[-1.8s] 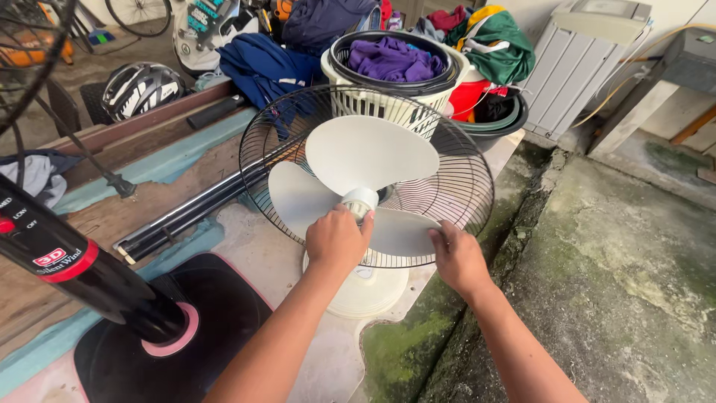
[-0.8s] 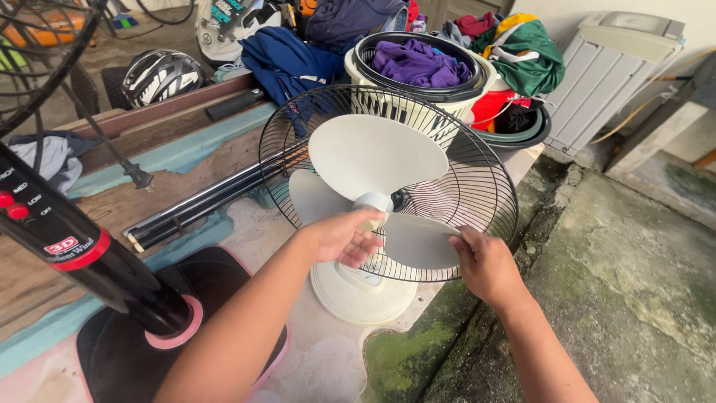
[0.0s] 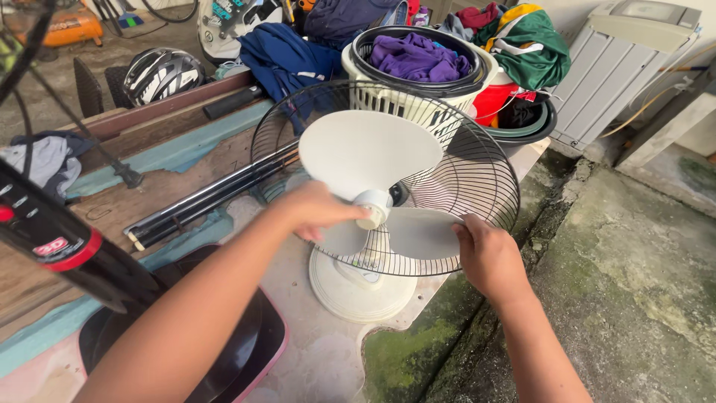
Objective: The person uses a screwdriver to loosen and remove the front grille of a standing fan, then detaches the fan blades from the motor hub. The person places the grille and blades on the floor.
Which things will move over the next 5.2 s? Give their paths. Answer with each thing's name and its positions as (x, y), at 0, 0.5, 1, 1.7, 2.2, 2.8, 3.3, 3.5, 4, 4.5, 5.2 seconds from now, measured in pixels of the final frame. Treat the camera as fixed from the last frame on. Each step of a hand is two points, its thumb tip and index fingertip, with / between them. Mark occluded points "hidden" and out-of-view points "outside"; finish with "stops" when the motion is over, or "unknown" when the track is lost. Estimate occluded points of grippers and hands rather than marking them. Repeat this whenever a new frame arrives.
cream ribbed blade lock nut: (370, 216) (370, 216) (385, 214) (410, 214) (408, 212) (413, 212) (413, 212) (411, 212) (417, 211) stops
white three-blade fan propeller: (374, 203) (380, 193) (380, 193) (380, 193) (392, 195) (420, 199) (445, 209) (447, 208) (445, 199) (450, 199) (438, 196)
white fan with black rear grille: (385, 191) (385, 191) (392, 187) (401, 188) stops
left hand: (363, 218)/(331, 221) (270, 122)/(241, 102) (269, 162)/(281, 177) (325, 227)/(293, 196) (320, 193)/(323, 194) (334, 188)/(330, 194) (338, 192)/(333, 201) (338, 194)/(331, 197) (329, 196)/(324, 196) (332, 194)/(331, 194) (320, 219)/(324, 213)
right hand: (458, 227)/(462, 231) (355, 249)/(382, 230) (369, 220)/(401, 212) (404, 210)/(417, 219) (399, 210)/(406, 236) (392, 220)/(413, 240) (393, 226)/(423, 228) (394, 225)/(422, 217) (408, 210)/(419, 230) (414, 213)/(407, 237) (417, 220)/(423, 235)

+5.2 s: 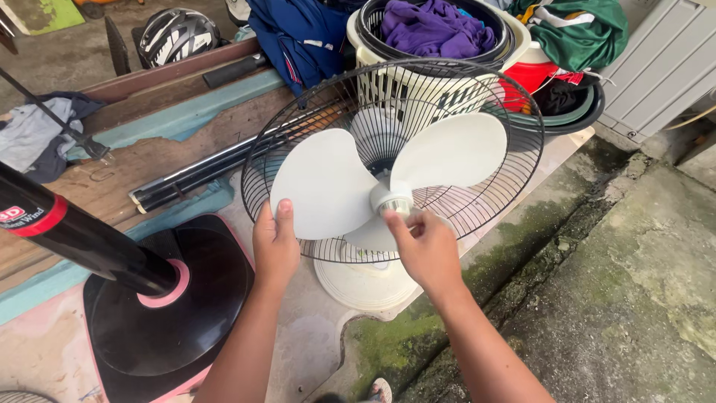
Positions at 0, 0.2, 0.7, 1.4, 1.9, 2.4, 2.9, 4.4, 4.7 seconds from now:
cream ribbed blade lock nut: (395, 208) (392, 208) (387, 204) (381, 202) (383, 204) (381, 203) stops
left hand: (287, 201)/(297, 195) (285, 204)/(295, 200) (282, 207)/(295, 207) (281, 207)/(296, 213) (281, 210)/(296, 215) (283, 209)/(297, 217) (280, 208)/(296, 214) stops
right hand: (392, 214)/(402, 230) (388, 209)/(402, 230) (380, 200)/(392, 220) (363, 204)/(398, 213) (372, 202)/(387, 228) (361, 204)/(402, 209) (368, 204)/(399, 211) (361, 209)/(397, 214) (354, 212)/(398, 213)

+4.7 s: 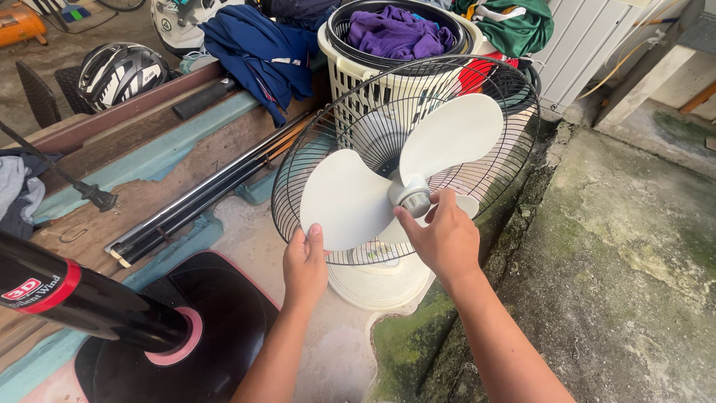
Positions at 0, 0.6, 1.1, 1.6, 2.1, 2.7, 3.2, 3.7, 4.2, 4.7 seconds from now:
left hand: (317, 226)/(326, 228) (326, 232)/(325, 229) (329, 236)/(326, 230) (330, 237)/(326, 229) (330, 238)/(326, 229) (406, 248)/(393, 223) (415, 236)/(404, 202) (425, 232)/(407, 203) (433, 223)/(404, 202) (435, 219)/(404, 202)
right hand: (397, 213)/(434, 205) (398, 211)/(435, 209) (403, 201)/(431, 210) (397, 209)/(434, 209) (403, 202)/(426, 220) (432, 209)/(436, 202) (421, 230)/(426, 214) (432, 241)/(438, 208) (445, 237)/(443, 205) (450, 240)/(442, 197)

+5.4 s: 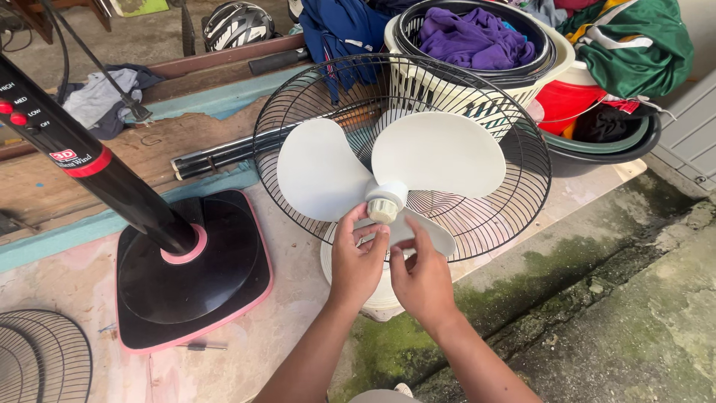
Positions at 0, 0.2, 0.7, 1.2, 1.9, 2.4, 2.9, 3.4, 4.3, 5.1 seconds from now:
cream ribbed blade lock nut: (383, 209) (381, 211) (382, 211) (380, 210) (381, 214) (383, 213) (379, 211) (389, 219) (276, 301) outside
left hand: (386, 229)/(370, 205) (386, 230)/(370, 205) (380, 226)/(367, 200) (380, 234)/(366, 204) (381, 242)/(365, 208) (391, 245)/(379, 202) (371, 224)/(371, 206) (388, 232)/(379, 208) (272, 314)/(267, 298) outside
right hand: (394, 253)/(403, 225) (390, 251)/(396, 235) (385, 248)/(387, 228) (387, 248)/(393, 236) (382, 250)/(402, 206) (377, 248)/(399, 204) (372, 251)/(397, 206) (388, 234)/(404, 210) (291, 306)/(288, 293) outside

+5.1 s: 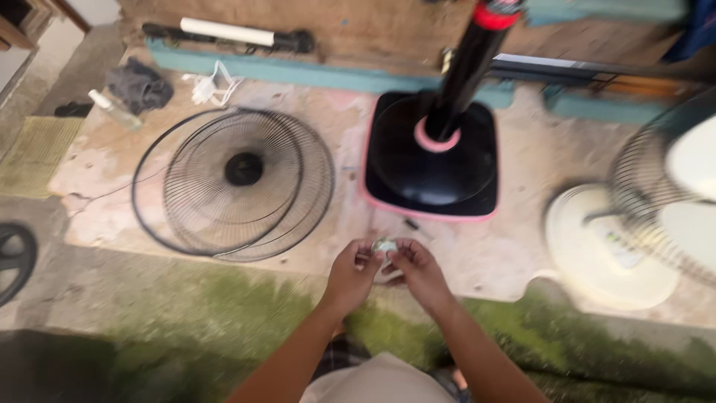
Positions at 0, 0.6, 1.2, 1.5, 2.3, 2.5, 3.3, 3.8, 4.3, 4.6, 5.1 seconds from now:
cream ribbed blade lock nut: (385, 247) (338, 214) (324, 207) (325, 202) hidden hidden hidden hidden hidden hidden hidden
white three-blade fan propeller: (694, 196) (694, 196) (694, 196) (694, 196) (694, 196) (694, 196) (694, 196) outside outside outside outside
white fan with black rear grille: (666, 213) (666, 213) (666, 213) (666, 213) (666, 213) (666, 213) (666, 213) outside outside stops
left hand: (381, 255)/(375, 250) (303, 237)/(298, 227) (306, 227)/(299, 217) (321, 220)/(320, 195) (339, 203)/(336, 179) (403, 199)/(403, 172) outside outside outside stops
right hand: (392, 252)/(387, 247) (340, 214)/(344, 213) (326, 209)/(334, 200) (326, 213)/(330, 197) (367, 210)/(379, 196) (448, 227)/(466, 216) outside outside outside outside outside

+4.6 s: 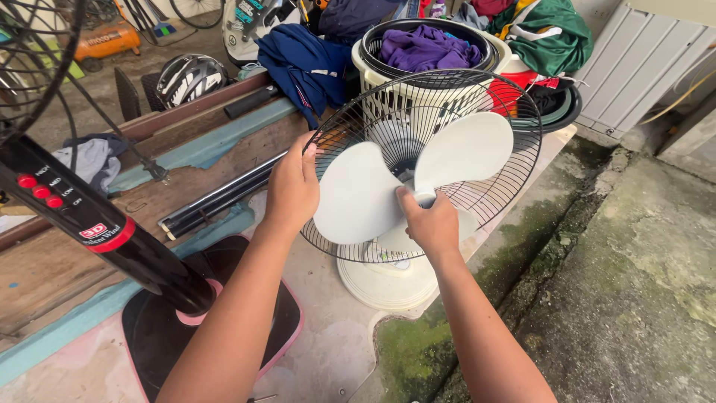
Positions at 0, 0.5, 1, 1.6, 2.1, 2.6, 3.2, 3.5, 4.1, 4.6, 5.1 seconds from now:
white three-blade fan propeller: (420, 195) (418, 196) (420, 195) (422, 193) (417, 198) (426, 190) (428, 193) (423, 196) (424, 197) (423, 203) (432, 205)

